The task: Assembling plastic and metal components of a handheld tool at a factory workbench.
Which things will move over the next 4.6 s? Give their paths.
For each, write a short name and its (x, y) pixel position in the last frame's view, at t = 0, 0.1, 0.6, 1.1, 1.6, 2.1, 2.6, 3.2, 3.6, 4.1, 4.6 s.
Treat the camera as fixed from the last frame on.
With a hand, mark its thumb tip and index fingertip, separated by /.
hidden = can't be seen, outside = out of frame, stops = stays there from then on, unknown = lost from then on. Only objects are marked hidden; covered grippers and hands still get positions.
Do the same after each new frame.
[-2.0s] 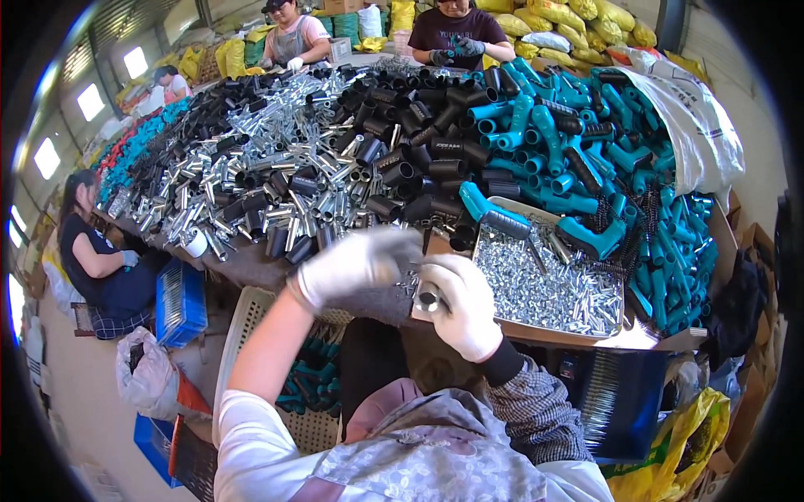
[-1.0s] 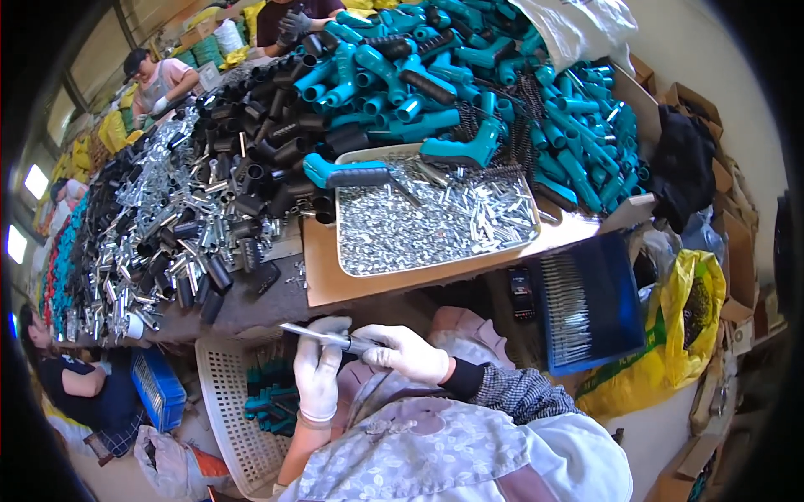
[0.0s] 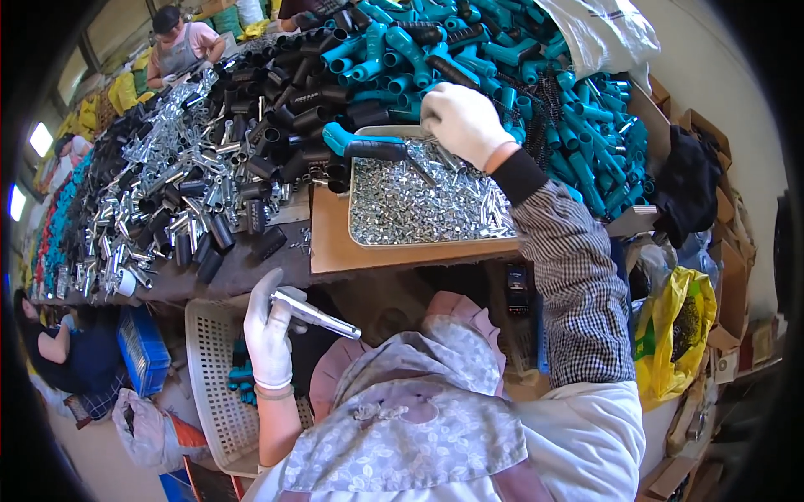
slotted steel tube: (315, 314) (325, 317) (380, 303) (451, 343) (475, 343) (435, 342) (422, 348) (412, 324) (335, 321) (324, 314) (303, 301)
coil spring: hidden hidden (413, 303) hidden hidden hidden hidden (419, 310) (341, 303) (328, 301) (307, 288)
thin steel rod with cylindrical head: hidden hidden hidden hidden hidden hidden hidden (442, 326) (376, 338) (370, 347) (371, 331)
left hand: (282, 295)/(281, 273) (286, 297)/(284, 272) (329, 308)/(325, 280) (398, 361)/(398, 337) (406, 359)/(405, 340) (390, 361)/(385, 349) (390, 362)/(385, 346) (390, 355)/(383, 331) (326, 338)/(324, 317) (330, 328)/(323, 312) (328, 313)/(319, 297)
right hand: (427, 122)/(431, 122) (437, 130)/(441, 128) (417, 315)/(406, 298) (418, 352)/(407, 335) (460, 338)/(453, 320) (552, 333)/(551, 329) (555, 329)/(553, 328) (463, 328)/(465, 324) (383, 347)/(364, 329) (379, 356)/(360, 346) (391, 348)/(382, 353)

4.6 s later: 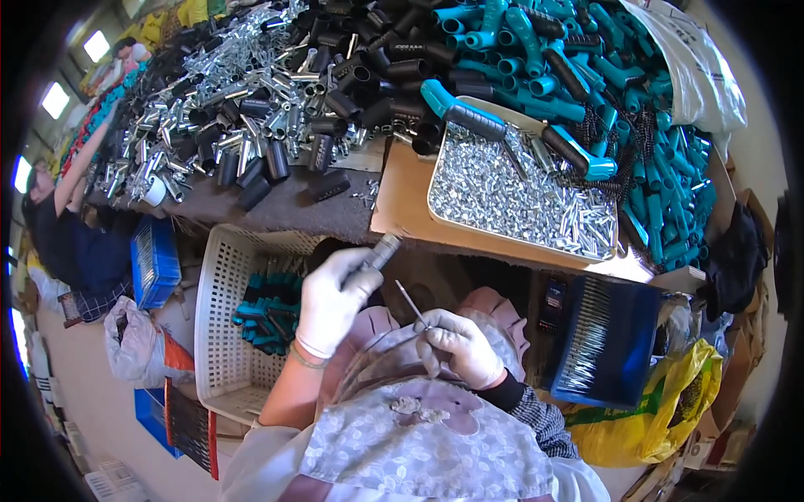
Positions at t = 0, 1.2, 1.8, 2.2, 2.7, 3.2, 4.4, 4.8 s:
slotted steel tube: (373, 261) (422, 204) stops
coil spring: (384, 248) (434, 183) stops
thin steel rod with cylindrical head: (413, 307) (418, 287) (417, 266) (403, 270) (405, 272) (408, 272) (399, 275) (393, 281)
left hand: (375, 276)/(368, 257) (358, 193)/(356, 195) (351, 220)/(352, 217) (391, 302)/(390, 297) (392, 304)/(397, 287) (371, 288)/(381, 279) (402, 314)/(410, 307) (402, 319)/(398, 304)
right hand: (431, 332)/(417, 334) (436, 309)/(414, 308) (426, 309)/(406, 278) (412, 321)/(400, 282) (414, 325)/(401, 289) (419, 322)/(402, 288) (414, 317)/(408, 284) (415, 326)/(404, 297)

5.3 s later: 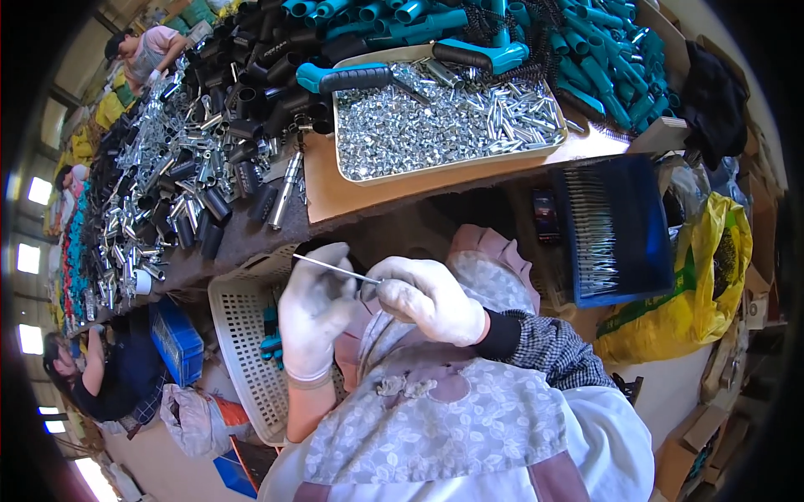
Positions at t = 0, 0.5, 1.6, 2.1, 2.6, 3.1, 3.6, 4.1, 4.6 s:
slotted steel tube: (286, 191) (286, 191) (300, 173) (260, 169) (394, 280) (400, 299) (407, 304) (402, 329) (378, 305)
coil spring: (295, 164) (295, 164) (299, 162) (263, 151) (409, 266) (420, 292) (423, 298) (420, 314) (401, 288)
thin steel rod with cylindrical head: (345, 271) (343, 278) (392, 260) (402, 237) (459, 180) (369, 235) (374, 247) (395, 293) (476, 237)
left hand: (359, 298)/(343, 257) (319, 272)/(328, 269) (296, 188)/(293, 179) (271, 181)/(258, 164) (382, 293)/(385, 268) (406, 315)/(401, 278) (400, 310)/(405, 291) (404, 304)/(424, 303) (384, 321)/(377, 294)
right hand: (379, 289)/(366, 290) (377, 287)/(359, 280) (420, 256)/(416, 263) (430, 238)/(429, 246) (461, 180)/(451, 192) (404, 232)/(397, 231) (405, 246)/(398, 240) (412, 292)/(410, 270) (502, 228)/(498, 227)

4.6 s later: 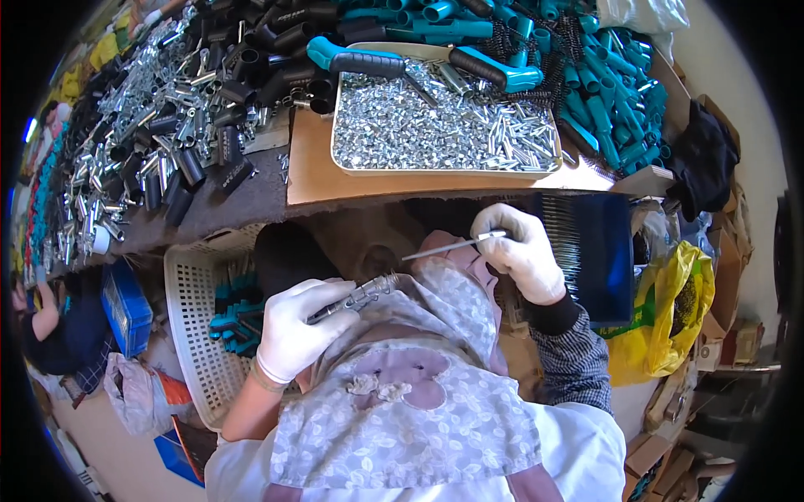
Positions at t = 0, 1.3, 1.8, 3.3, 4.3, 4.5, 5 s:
slotted steel tube: (348, 301) (356, 296) (350, 296) (323, 182) stops
coil spring: (378, 287) (387, 281) (370, 292) (327, 142) stops
thin steel rod with cylindrical head: (456, 246) (406, 272) hidden (348, 274) (330, 259) (333, 262) (343, 255)
left hand: (350, 318)/(346, 290) (365, 309)/(362, 285) (347, 307)/(349, 295) (338, 254)/(342, 250) (308, 249)/(318, 246) (317, 255)/(325, 258) (273, 188)/(276, 179)
right hand: (484, 241)/(479, 239) (414, 268)/(405, 261) (395, 269)/(363, 277) (355, 267)/(338, 274) (375, 251)/(340, 261) (358, 285)/(337, 283) (360, 285)/(345, 274)

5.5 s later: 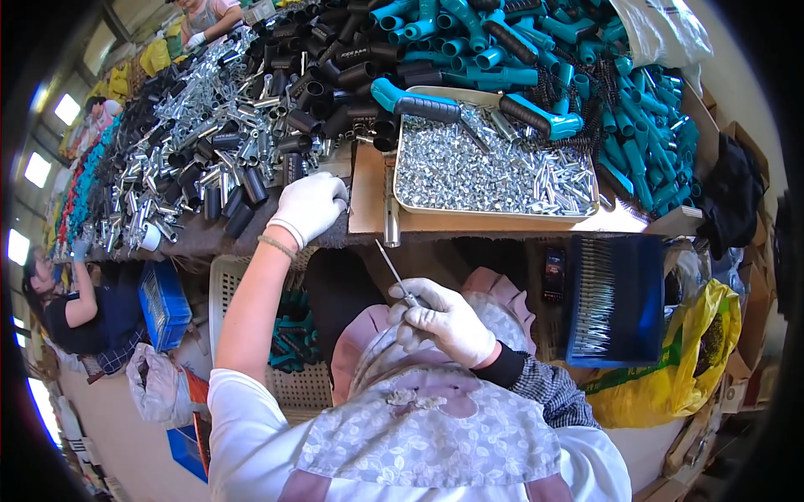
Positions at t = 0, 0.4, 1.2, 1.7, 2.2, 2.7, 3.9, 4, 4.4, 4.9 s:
thin steel rod with cylindrical head: (397, 277) (402, 268) (392, 265) (295, 146) (298, 151) (296, 148) (342, 149) (346, 152) (357, 248) (367, 272)
left hand: (339, 201)/(338, 203) (338, 207)/(335, 204) (398, 285)/(399, 281) (297, 155)/(296, 163) (310, 161)/(305, 169) (306, 160)/(308, 166) (327, 183)/(318, 177) (325, 181)/(317, 172) (348, 238)/(359, 237) (360, 263)/(368, 265)
right hand: (409, 313)/(392, 292) (411, 306)/(394, 278) (409, 296)/(403, 266) (312, 164)/(299, 139) (324, 167)/(312, 154) (321, 171)/(309, 149) (368, 161)/(357, 165) (373, 165)/(362, 169) (393, 261)/(375, 257) (406, 282)/(393, 278)

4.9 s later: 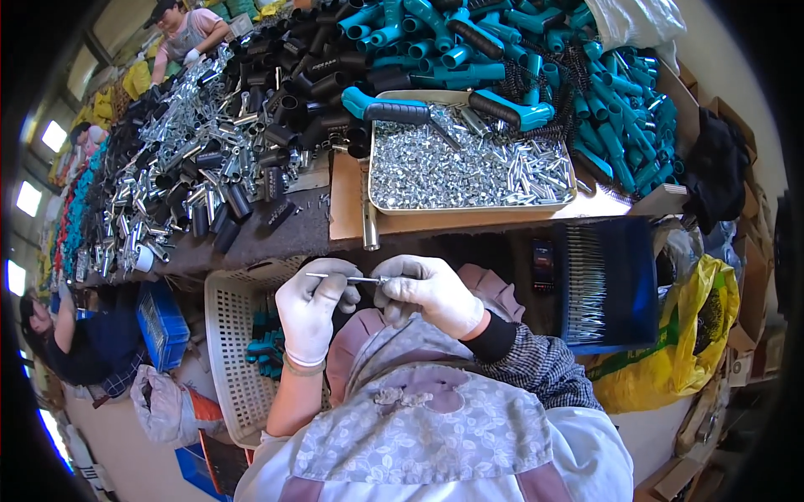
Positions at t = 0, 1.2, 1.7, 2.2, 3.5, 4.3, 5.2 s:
slotted steel tube: (369, 213) (369, 213) (375, 252) (381, 293) (391, 327) (402, 329) (405, 322)
coil spring: hidden hidden hidden (407, 275) (417, 320) (428, 323) (430, 315)
thin steel rod with cylindrical head: (348, 277) (423, 266) (413, 271) (465, 229) (477, 299) (451, 314) (442, 310)
left hand: (340, 269)/(349, 271) (386, 237)/(358, 204) (376, 217)/(362, 193) (373, 312)/(381, 284) (390, 339)/(389, 313) (406, 350)/(405, 325) (406, 345)/(405, 322)
right hand: (386, 284)/(375, 281) (448, 270)/(443, 277) (439, 278)/(434, 283) (481, 242)/(474, 251) (496, 300)/(490, 293) (451, 325)/(448, 315) (466, 287)/(423, 279)

